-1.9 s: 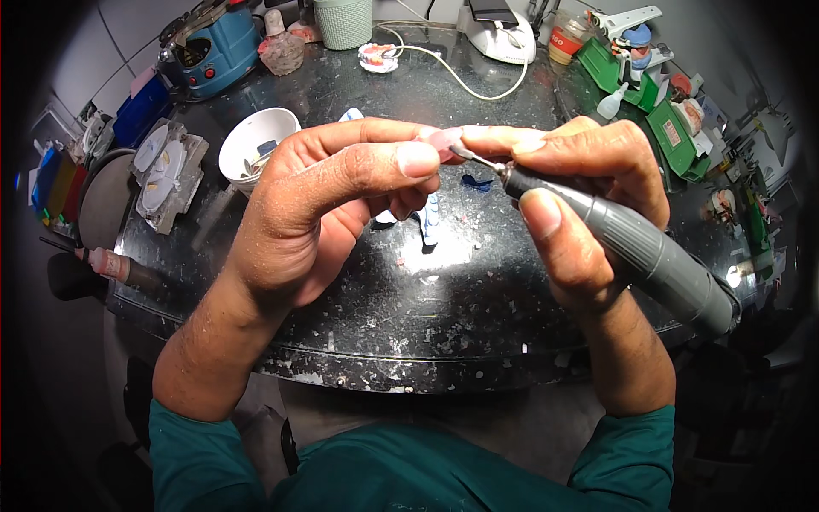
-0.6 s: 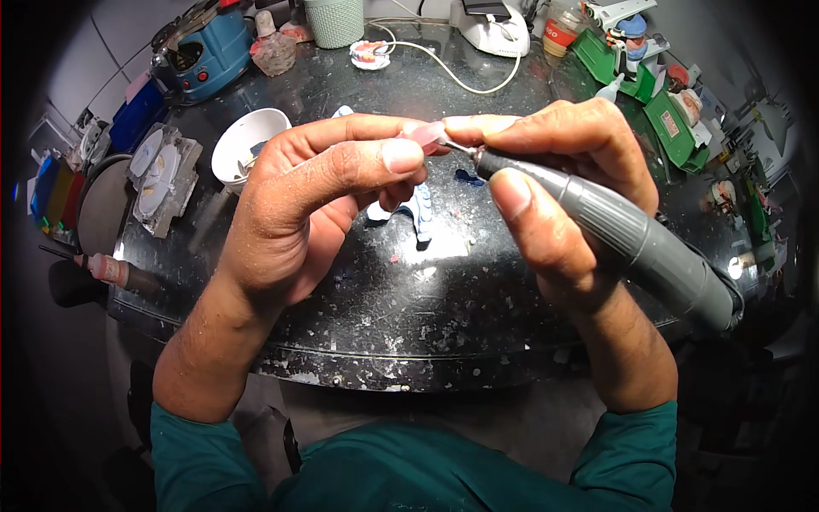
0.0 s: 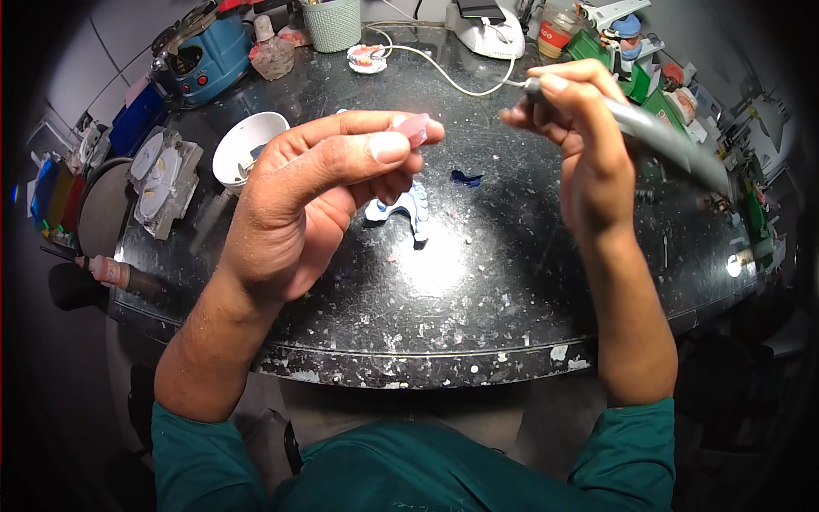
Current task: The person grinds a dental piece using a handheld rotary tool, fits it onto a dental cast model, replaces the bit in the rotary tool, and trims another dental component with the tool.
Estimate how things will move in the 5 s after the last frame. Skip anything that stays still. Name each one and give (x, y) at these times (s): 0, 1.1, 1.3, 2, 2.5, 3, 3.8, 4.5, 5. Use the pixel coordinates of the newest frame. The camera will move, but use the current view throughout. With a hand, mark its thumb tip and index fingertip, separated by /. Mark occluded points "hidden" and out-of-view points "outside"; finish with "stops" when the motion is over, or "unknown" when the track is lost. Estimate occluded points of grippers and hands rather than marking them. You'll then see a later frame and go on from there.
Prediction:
gray handheld rotary tool: (636, 125) hidden hidden hidden (554, 135) stops
small pink partial denture: (411, 128) (444, 135) (508, 80) (489, 103) (403, 174) (398, 177) (397, 175) (396, 172) (371, 188)
blue full-arch dental cast: (408, 205) (408, 205) (406, 197) (400, 186) (399, 194) (394, 196) (394, 219) (406, 210) (383, 210)
left hand: (371, 146)/(419, 124) (397, 130)/(435, 154) (403, 192)/(394, 155) (368, 136)/(429, 155) (376, 129)/(430, 163) (376, 134)/(423, 151) (390, 139)/(422, 141) (369, 158)/(401, 101) (375, 207)/(394, 102)
right hand: (556, 82)/(537, 86) (457, 150)/(442, 117) (512, 86)/(492, 71) (470, 117)/(460, 95) (430, 184)/(419, 155) (427, 192)/(416, 164) (419, 199)/(411, 172) (435, 206)/(415, 149) (418, 218)/(400, 173)

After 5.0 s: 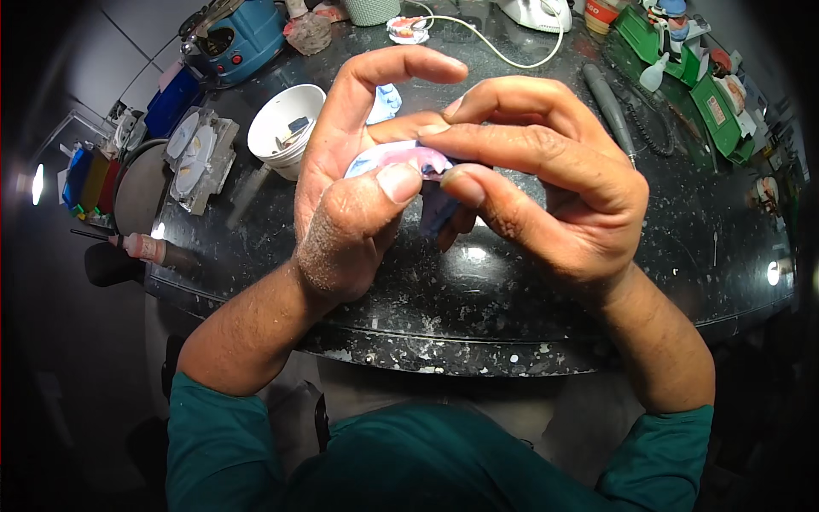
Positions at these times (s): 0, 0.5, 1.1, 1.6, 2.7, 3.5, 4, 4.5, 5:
small pink partial denture: (412, 159) (421, 158) (435, 133) (441, 136) (552, 48) (445, 140) (442, 142) (439, 147) (423, 164)
blue full-arch dental cast: (422, 182) (427, 187) (437, 166) (434, 150) (447, 146) (441, 160) (430, 160) (427, 167) (420, 183)
left hand: (414, 178)/(437, 68) (414, 176)/(423, 71) (404, 102)/(451, 70) (396, 81)/(468, 101) (410, 87)/(487, 137) (411, 93)/(490, 146) (399, 101)/(477, 134) (400, 109)/(474, 137) (381, 108)/(485, 151)
right hand: (464, 192)/(444, 142) (467, 185)/(442, 144) (479, 165)/(465, 108) (470, 159)/(463, 122) (555, 79)/(557, 43) (491, 155)/(477, 112) (481, 157)/(469, 131) (470, 170)/(464, 140) (459, 206)/(460, 144)

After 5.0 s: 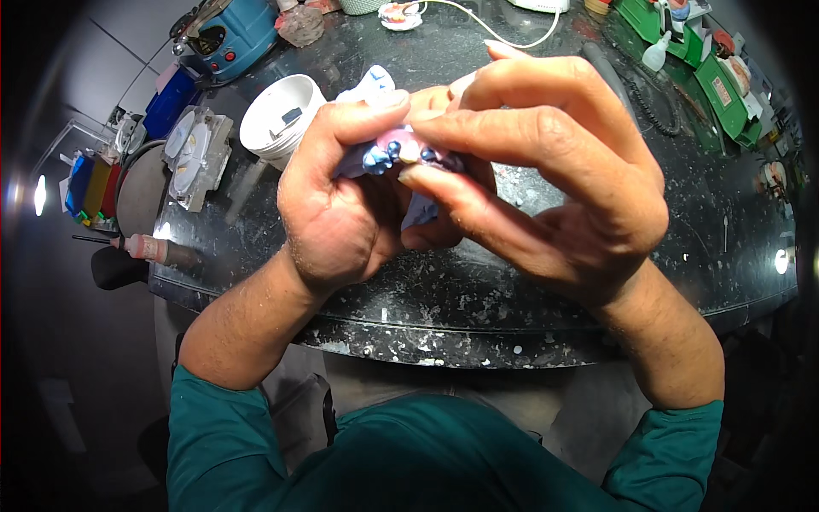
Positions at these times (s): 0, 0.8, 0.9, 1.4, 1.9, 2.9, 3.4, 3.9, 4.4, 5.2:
small pink partial denture: (402, 143) (406, 142) (401, 143) (403, 152) (404, 141) (411, 93) (472, 169) (456, 134) (447, 160) (408, 213)
blue full-arch dental cast: (403, 165) (410, 170) (400, 169) (370, 150) (394, 180) (386, 115) (430, 185) (409, 133) (400, 161) (380, 181)
left hand: (359, 91)/(470, 128) (363, 142)/(460, 134) (352, 144)/(456, 131) (366, 166)/(447, 170) (368, 140)/(464, 124) (338, 49)/(424, 78) (404, 70)/(489, 105) (372, 56)/(461, 113) (374, 63)/(449, 113) (356, 89)/(434, 85)
right hand: (446, 187)/(437, 119) (460, 190)/(437, 94) (470, 186)/(436, 77) (452, 187)/(429, 75) (448, 182)/(426, 79) (460, 133)/(463, 62) (478, 219)/(430, 133) (462, 158)/(436, 114) (452, 199)/(431, 124) (451, 219)/(411, 179)

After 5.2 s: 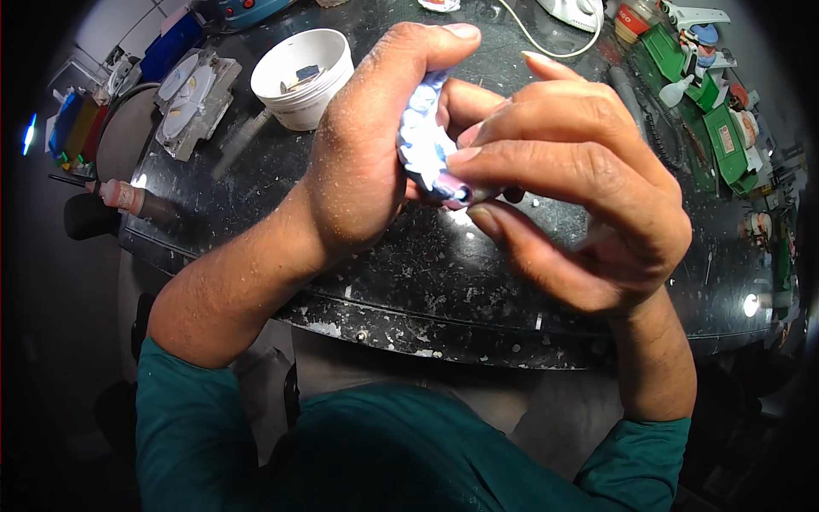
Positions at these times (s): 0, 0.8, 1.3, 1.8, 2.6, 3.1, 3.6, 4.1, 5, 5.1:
small pink partial denture: (461, 193) (468, 209) (455, 219) (448, 230) (469, 199) (463, 193) (476, 203) (465, 211) (456, 205) (457, 198)
blue full-arch dental cast: (429, 152) (435, 165) (427, 169) (419, 184) (434, 156) (431, 152) (436, 161) (437, 162) (434, 159) (436, 153)
left hand: (432, 49)/(506, 70) (480, 165)/(494, 48) (466, 146)/(433, 15) (466, 200)/(479, 36) (464, 179)/(420, 17) (490, 221)/(484, 27) (440, 156)/(436, 40) (472, 145)/(451, 47) (495, 144)/(474, 26) (491, 138)/(465, 18)
right hand: (498, 208)/(481, 157) (474, 223)/(480, 177) (471, 232)/(473, 201) (488, 243)/(467, 206) (490, 214)/(487, 162) (501, 216)/(492, 175) (503, 222)/(482, 170) (494, 225)/(480, 183) (489, 221)/(478, 200) (487, 211)/(478, 187)

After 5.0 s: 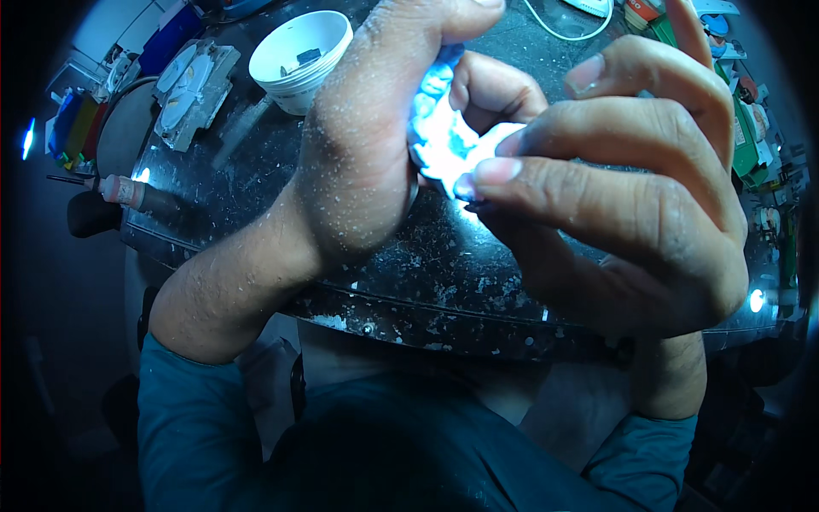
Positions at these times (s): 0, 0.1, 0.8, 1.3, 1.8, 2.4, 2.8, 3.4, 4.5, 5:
small pink partial denture: (471, 191) (471, 183) (502, 232) (485, 215) (499, 214) (449, 307) (442, 310) (471, 257) (518, 199) (516, 201)
blue full-arch dental cast: (445, 141) (448, 134) (487, 184) (463, 155) (457, 156) (422, 231) (418, 232) (440, 183) (480, 142) (474, 140)
left hand: (513, 124)/outside (508, 118)/outside (486, 166)/outside (484, 183)/outside (469, 130)/outside (466, 196)/(384, 8) (469, 195)/(384, 11) (473, 169)/outside (480, 138)/(480, 32) (449, 104)/(488, 43)
right hand: (506, 208)/(496, 184) (503, 197)/(497, 170) (520, 247)/(505, 237) (521, 243)/(503, 210) (511, 242)/(496, 207) (500, 242)/(489, 198) (500, 246)/(489, 201) (508, 238)/(506, 187) (532, 214)/(528, 149) (535, 216)/(532, 151)

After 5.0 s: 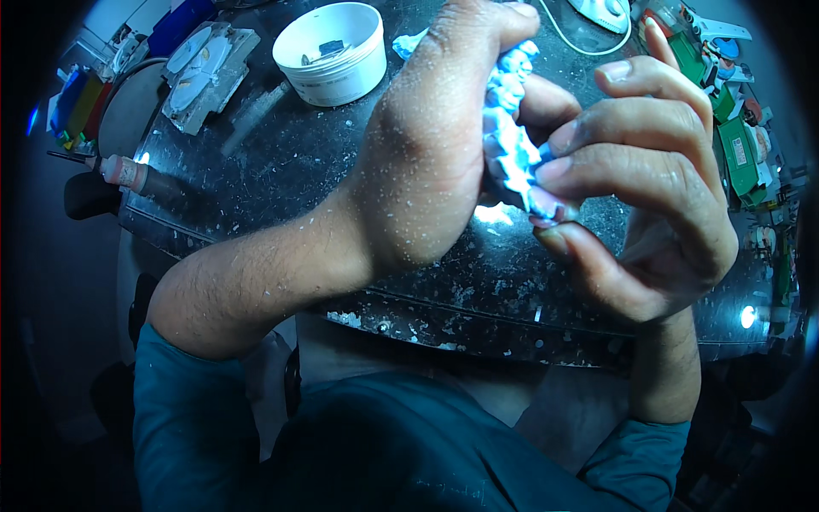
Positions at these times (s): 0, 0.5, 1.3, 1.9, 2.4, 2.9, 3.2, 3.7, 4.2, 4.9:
small pink partial denture: (548, 206) (538, 217) (613, 65) (618, 66) (606, 104) (620, 69) (563, 87) (560, 89) (561, 97) (552, 74)
blue full-arch dental cast: (513, 145) (497, 150) (542, 53) (557, 54) (571, 70) (566, 112) (550, 104) (544, 101) (545, 114) (554, 110)
left hand: (503, 109)/(528, 53) (477, 44)/(544, 64) outside/(600, 67) outside/(606, 45) (607, 131)/(592, 44) (575, 133)/(578, 88) (503, 46)/(590, 89) (494, 50)/(589, 80) (507, 63)/(573, 79) (534, 52)/(573, 85)
right hand: (562, 221)/(568, 161) (551, 206)/(573, 165) (624, 106)/(627, 58) (656, 114)/(639, 65) (591, 136)/(626, 80) (619, 105)/(632, 36) (587, 125)/(605, 75) (587, 128)/(592, 74) (585, 129)/(587, 84) (595, 107)/(586, 63)

